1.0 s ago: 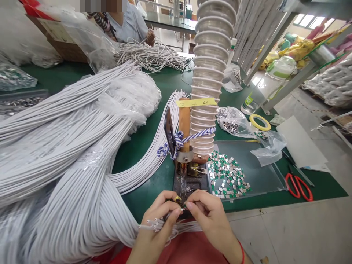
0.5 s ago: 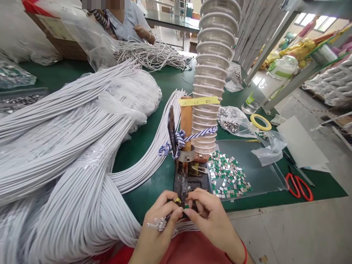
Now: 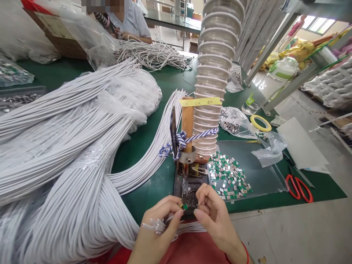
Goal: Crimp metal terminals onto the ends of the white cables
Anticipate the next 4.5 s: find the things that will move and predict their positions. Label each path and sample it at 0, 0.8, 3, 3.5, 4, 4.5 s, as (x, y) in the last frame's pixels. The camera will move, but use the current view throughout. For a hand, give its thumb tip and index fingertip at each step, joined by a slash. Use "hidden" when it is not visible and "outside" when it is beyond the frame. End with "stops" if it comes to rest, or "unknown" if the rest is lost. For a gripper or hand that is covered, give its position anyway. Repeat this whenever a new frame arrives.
bunch of white cables: (157, 226) (156, 221) (167, 253) (158, 226) (158, 229) (158, 229)
left hand: (181, 208)/(185, 222) (179, 203)/(183, 220) (193, 234)/(191, 245) (184, 214)/(187, 224) (186, 218)/(193, 223) (186, 218)/(190, 226)
right hand: (193, 210)/(201, 208) (190, 205)/(188, 212) (193, 231)/(201, 245) (190, 218)/(187, 223) (202, 217)/(198, 226) (218, 186)/(215, 188)

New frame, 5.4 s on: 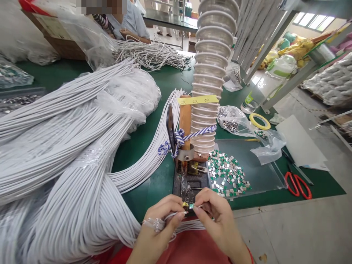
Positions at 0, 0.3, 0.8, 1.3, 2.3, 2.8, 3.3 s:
left hand: (183, 211)/(185, 221) (180, 209)/(183, 219) (180, 208)/(183, 219) (178, 203)/(180, 214) (178, 203)/(182, 215) (181, 205)/(185, 215) (181, 203)/(184, 219)
right hand: (196, 206)/(195, 212) (191, 208)/(188, 211) (190, 210)/(188, 209) (197, 199)/(193, 206) (189, 205)/(191, 207) (190, 202)/(190, 207) (194, 203)/(201, 204)

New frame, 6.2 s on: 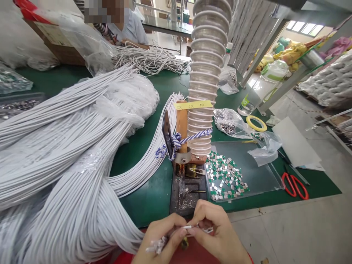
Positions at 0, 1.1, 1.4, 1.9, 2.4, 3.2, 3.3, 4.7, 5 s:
bunch of white cables: (158, 246) (156, 231) (156, 232) (158, 230) (158, 230) (155, 233) (156, 232) (159, 231) (159, 230)
green and silver connector: hidden hidden (215, 196) (187, 210) (187, 210) (184, 206) (185, 206) (186, 209) (187, 209)
left hand: (187, 223)/(186, 235) (186, 218)/(189, 232) (185, 217)/(187, 228) (181, 212)/(184, 222) (179, 208)/(183, 218) (176, 209)/(180, 216) (177, 210)/(180, 216) (180, 211)/(182, 227) (181, 211)/(183, 227)
right hand: (187, 227)/(190, 237) (222, 181)/(225, 186) (215, 192)/(216, 197) (192, 207)/(186, 212) (197, 204)/(196, 208) (190, 205)/(190, 212) (191, 204)/(190, 211) (187, 213)/(181, 208) (187, 213)/(182, 207)

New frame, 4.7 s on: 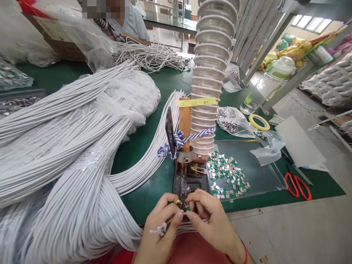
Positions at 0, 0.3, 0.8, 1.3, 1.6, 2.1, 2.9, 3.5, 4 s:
bunch of white cables: (161, 230) (160, 229) (160, 231) (160, 230) (158, 229) (156, 222) (154, 223) (152, 224) (152, 248)
green and silver connector: (187, 208) (188, 208) (188, 208) (187, 208) (185, 209) (185, 205) (183, 203) (180, 202) (181, 223)
left hand: (181, 210)/(183, 226) (182, 210)/(184, 226) (184, 212)/(188, 224) (184, 212)/(187, 225) (181, 211)/(184, 226) (180, 206)/(182, 221) (177, 205)/(180, 219) (176, 207)/(177, 219) (177, 227)/(177, 246)
right hand: (188, 213)/(182, 207) (188, 212)/(184, 207) (189, 212)/(184, 210) (190, 212)/(183, 209) (192, 212)/(189, 206) (191, 206)/(191, 213) (188, 205)/(189, 212) (191, 205)/(191, 212) (189, 230)/(185, 229)

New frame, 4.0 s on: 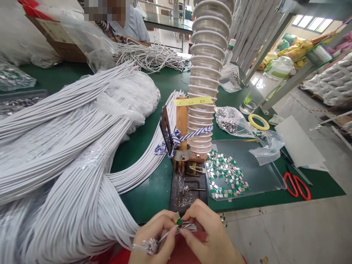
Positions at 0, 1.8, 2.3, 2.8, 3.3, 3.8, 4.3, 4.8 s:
bunch of white cables: (150, 246) (160, 237) (163, 248) (158, 246) (152, 230) (151, 234) (154, 232) (156, 232)
right hand: (186, 229)/(183, 228) (177, 254)/(179, 253) (183, 239)/(184, 249) (183, 226)/(183, 231) (189, 220)/(181, 224) (189, 223)/(186, 234) (215, 193)/(210, 194) (218, 189)/(211, 192)

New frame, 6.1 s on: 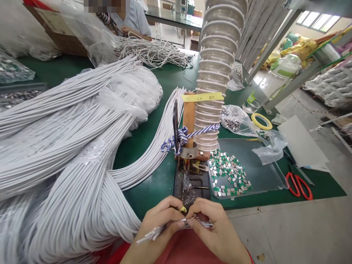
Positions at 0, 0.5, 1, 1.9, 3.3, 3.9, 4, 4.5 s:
bunch of white cables: (155, 233) (155, 229) (155, 229) (157, 227) (156, 226) (156, 224) (156, 224) (159, 222)
green and silver connector: hidden hidden hidden (211, 189) (186, 206) (185, 205) (185, 205) (188, 204)
left hand: (184, 219)/(185, 229) (184, 216)/(187, 222) (182, 214)/(185, 220) (182, 211)/(186, 220) (181, 209)/(186, 218) (178, 206)/(181, 217) (179, 206)/(182, 216) (180, 203)/(182, 213)
right hand: (190, 218)/(188, 228) (192, 216)/(189, 225) (191, 213)/(190, 214) (212, 190)/(208, 196) (191, 206)/(188, 208) (189, 209)/(185, 206) (189, 209)/(185, 205) (194, 202)/(196, 210)

